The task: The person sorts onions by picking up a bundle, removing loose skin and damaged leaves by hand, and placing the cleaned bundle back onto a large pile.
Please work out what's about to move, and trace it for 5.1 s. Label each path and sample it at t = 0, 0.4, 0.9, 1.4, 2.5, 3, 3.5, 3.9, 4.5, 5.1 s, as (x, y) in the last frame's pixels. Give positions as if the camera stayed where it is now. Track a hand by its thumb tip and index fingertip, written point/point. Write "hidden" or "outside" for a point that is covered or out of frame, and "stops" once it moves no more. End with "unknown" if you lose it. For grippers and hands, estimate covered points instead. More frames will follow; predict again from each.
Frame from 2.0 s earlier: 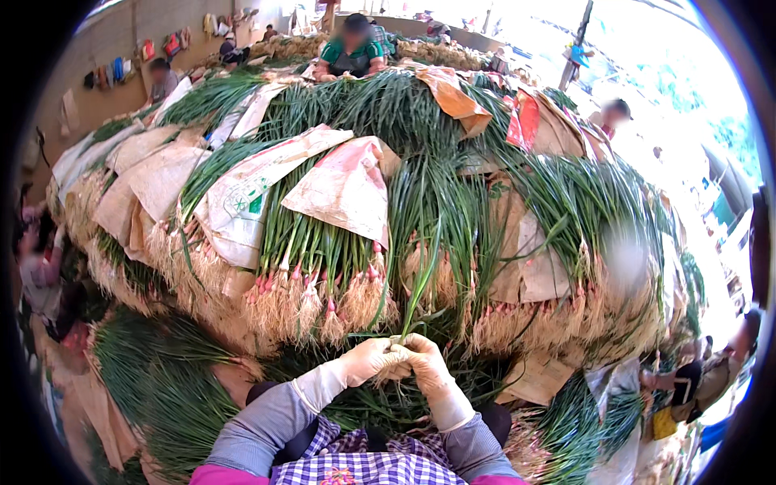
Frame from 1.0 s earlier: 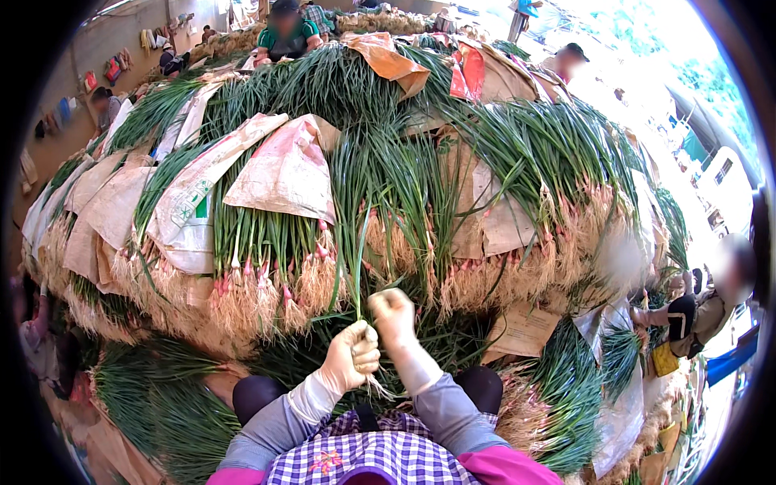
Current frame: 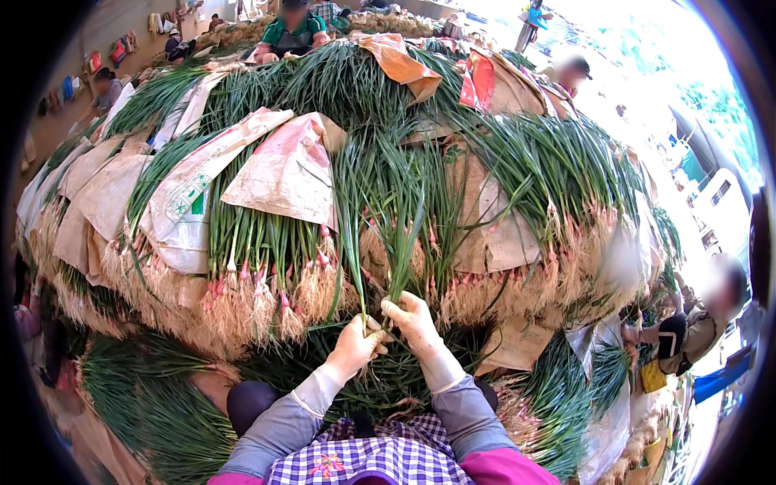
bunch of green onions: (363, 303) (363, 296) (355, 298) (339, 292) (321, 292) (361, 296) (330, 295) (352, 296) (319, 285) (355, 299)
left hand: (382, 330)/(377, 326) (362, 322)/(373, 318) (355, 323)/(364, 318) (343, 314)/(355, 313) (345, 332)/(348, 309) (383, 332)/(382, 335) (347, 324)/(348, 316) (371, 339)/(370, 338) (342, 335)/(339, 306) (374, 340)/(372, 339)
right hand: (385, 302)/(384, 301) (394, 317)/(401, 324) (376, 281)/(374, 288) (385, 318)/(398, 308) (432, 276)/(435, 275) (406, 300)/(404, 303) (400, 312)/(405, 315) (382, 313)/(383, 316) (423, 216)/(433, 206) (388, 303)/(390, 304)

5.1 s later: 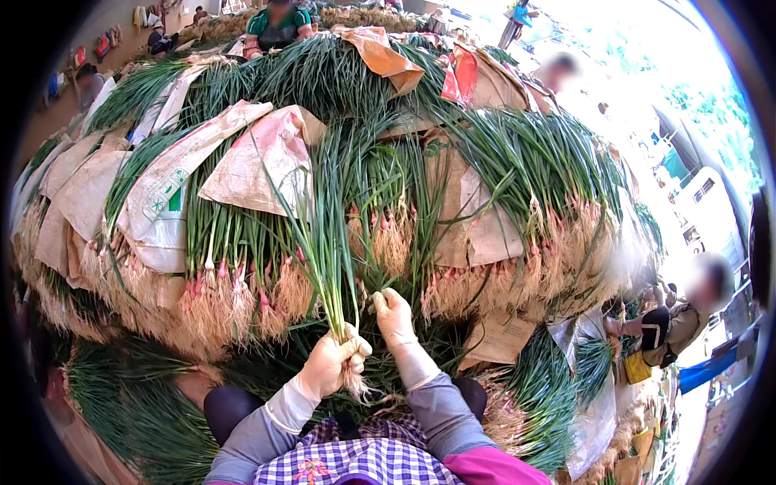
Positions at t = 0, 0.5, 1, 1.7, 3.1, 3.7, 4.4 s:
bunch of green onions: (335, 297) (285, 292) (286, 303) (312, 288) (334, 299) stops
left hand: (355, 339)/(353, 338) (304, 350)/(318, 326) (314, 341)/(323, 328) (343, 326)/(347, 319) (356, 348)/(356, 349) (361, 338)/(361, 339) (356, 337)/(352, 334)
right hand: (368, 300)/(370, 301) (412, 288)/(418, 280) (389, 325)/(402, 319) (363, 278)/(381, 274) (366, 402)/(363, 397) (405, 285)/(401, 290) (405, 297)/(410, 308)

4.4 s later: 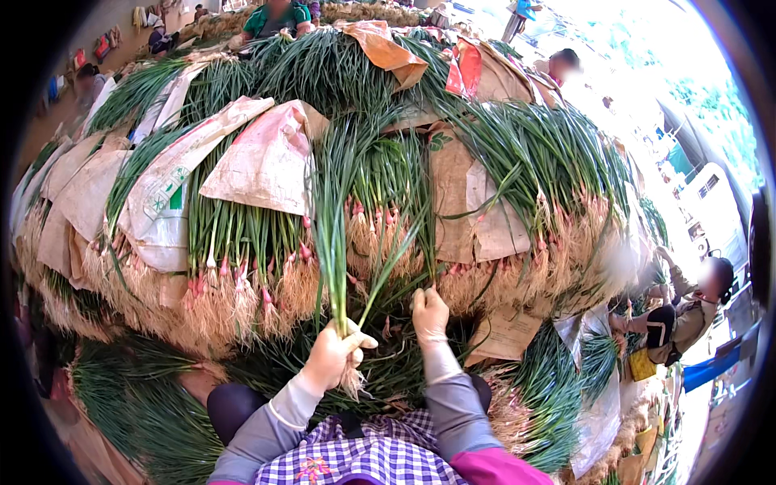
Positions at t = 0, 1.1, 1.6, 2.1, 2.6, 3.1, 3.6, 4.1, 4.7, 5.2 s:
bunch of green onions: (338, 293) (343, 296) (341, 297) (341, 300) (338, 301) (340, 288) (268, 279) (256, 273) (245, 287) (272, 281)
left hand: (360, 334)/(356, 331) (368, 344)/(363, 338) (360, 338)/(357, 333) (357, 345)/(360, 338) (352, 346)/(356, 340) (358, 329)/(361, 326) (289, 346)/(289, 337) (297, 318)/(297, 319) (284, 334)/(284, 335) (322, 340)/(320, 335)
right hand: (410, 293)/(414, 304) (367, 317)/(366, 315) (375, 301)/(375, 308) (359, 317)/(358, 316) (362, 315)/(366, 318) (389, 301)/(387, 295) (373, 295)/(386, 275) (406, 211)/(419, 191) (343, 249)/(344, 261) (426, 185)/(428, 187)

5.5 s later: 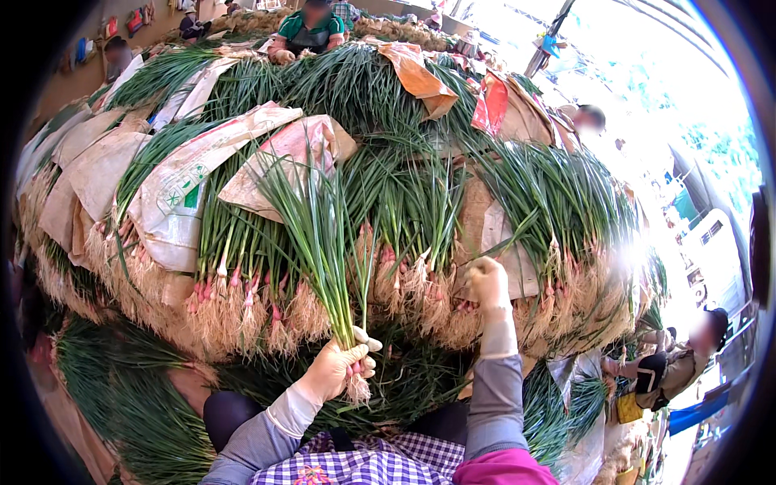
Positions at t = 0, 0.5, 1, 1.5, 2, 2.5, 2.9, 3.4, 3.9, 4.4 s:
bunch of green onions: (336, 303) (335, 300) (332, 305) (347, 307) (299, 298) (337, 310) (347, 309) (324, 308) (269, 317) (329, 303)
left hand: (363, 347)/(365, 337) (361, 349)/(373, 352) (360, 352)/(367, 355) (374, 353)/(377, 355) (350, 352)/(347, 342) (371, 357)/(379, 355) (373, 357)/(377, 359) (352, 371)/(353, 369) (311, 392)/(320, 363) (368, 357)/(373, 352)
right hand: (468, 268)/(468, 264) (470, 236)/(466, 231) (447, 270)/(452, 273) (380, 331)/(383, 328) (427, 252)/(436, 263) (411, 324)/(408, 324) (374, 341)/(374, 344) (431, 233)/(456, 213) (395, 351)/(399, 348) (468, 248)/(473, 246)

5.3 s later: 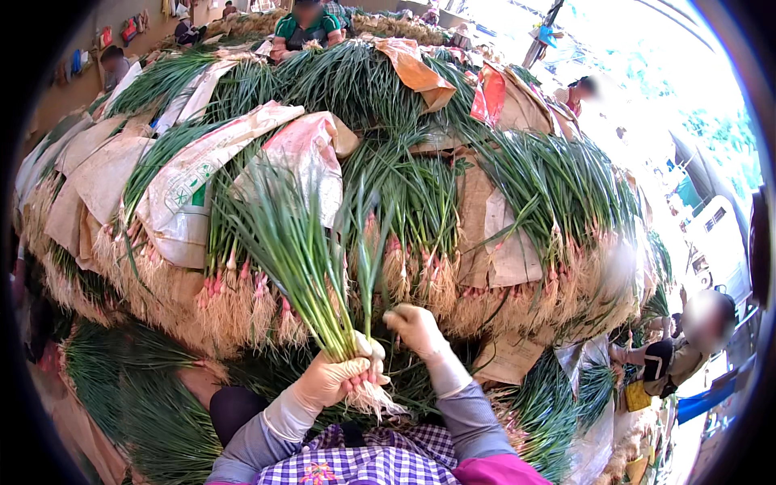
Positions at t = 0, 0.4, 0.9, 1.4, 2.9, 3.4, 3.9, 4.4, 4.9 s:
bunch of green onions: (324, 309) (335, 294) (338, 304) (306, 299) (336, 302) (335, 300) (308, 296) (300, 298) (303, 303)
left hand: (367, 358)/(367, 349) (367, 339)/(371, 327) (367, 352)/(373, 345) (342, 341)/(343, 334) (374, 355)/(373, 351) (368, 352)/(369, 346) (357, 346)/(353, 335) (349, 348)/(347, 335) (353, 352)/(359, 319)
right hand: (391, 309)/(394, 312) (449, 235)/(454, 227) (376, 328)/(362, 320) (399, 301)/(403, 304) (382, 352)/(375, 342) (377, 320)/(384, 320) (419, 252)/(427, 249) (428, 247)/(429, 246) (489, 233)/(488, 236)

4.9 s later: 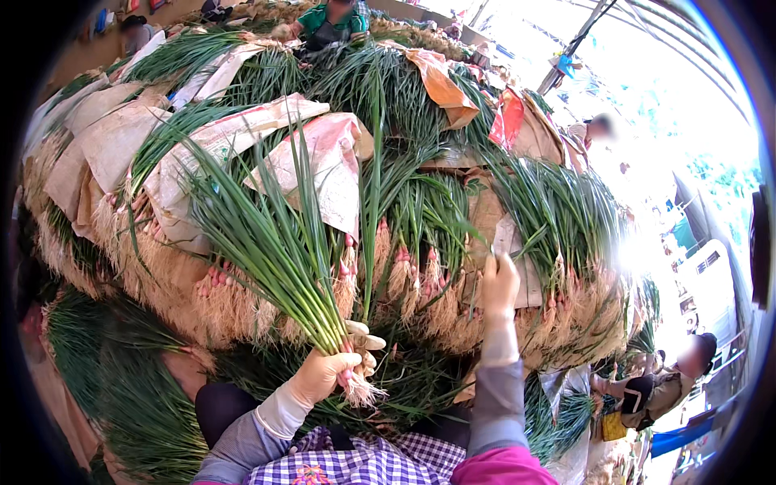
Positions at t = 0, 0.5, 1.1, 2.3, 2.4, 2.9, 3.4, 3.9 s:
bunch of green onions: (309, 306) (306, 306) (321, 302) (326, 302) (325, 302) (323, 314) (345, 322) (348, 320)
left hand: (356, 359)/(364, 328) (349, 368)/(362, 332) (360, 365)/(375, 333) (364, 367)/(378, 335) (361, 366)/(375, 335) (359, 375)/(376, 347) (376, 378)/(382, 370) (373, 373)/(378, 367)
right hand: (493, 256)/(491, 258) (465, 286)/(462, 281) (408, 258)/(421, 250) (474, 279)/(472, 268) (475, 278)/(472, 268) (490, 255)/(488, 250) (385, 357)/(379, 349) (380, 340)/(380, 348)

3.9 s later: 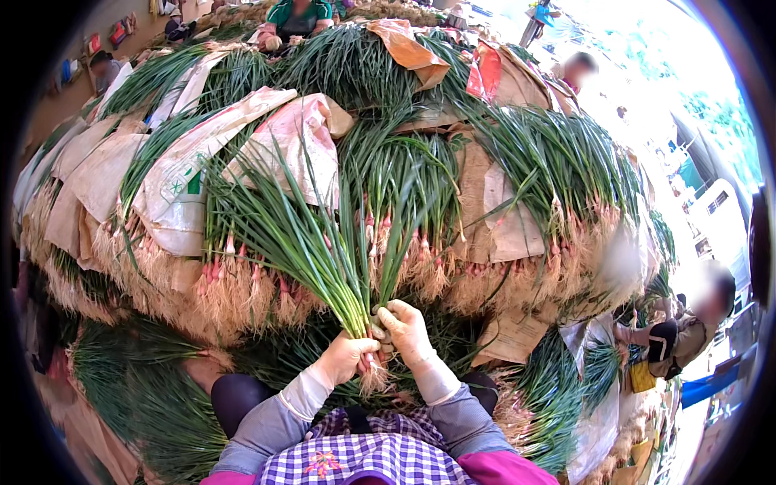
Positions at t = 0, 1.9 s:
right hand: (379, 310)/(380, 318) (414, 297)/(413, 307)

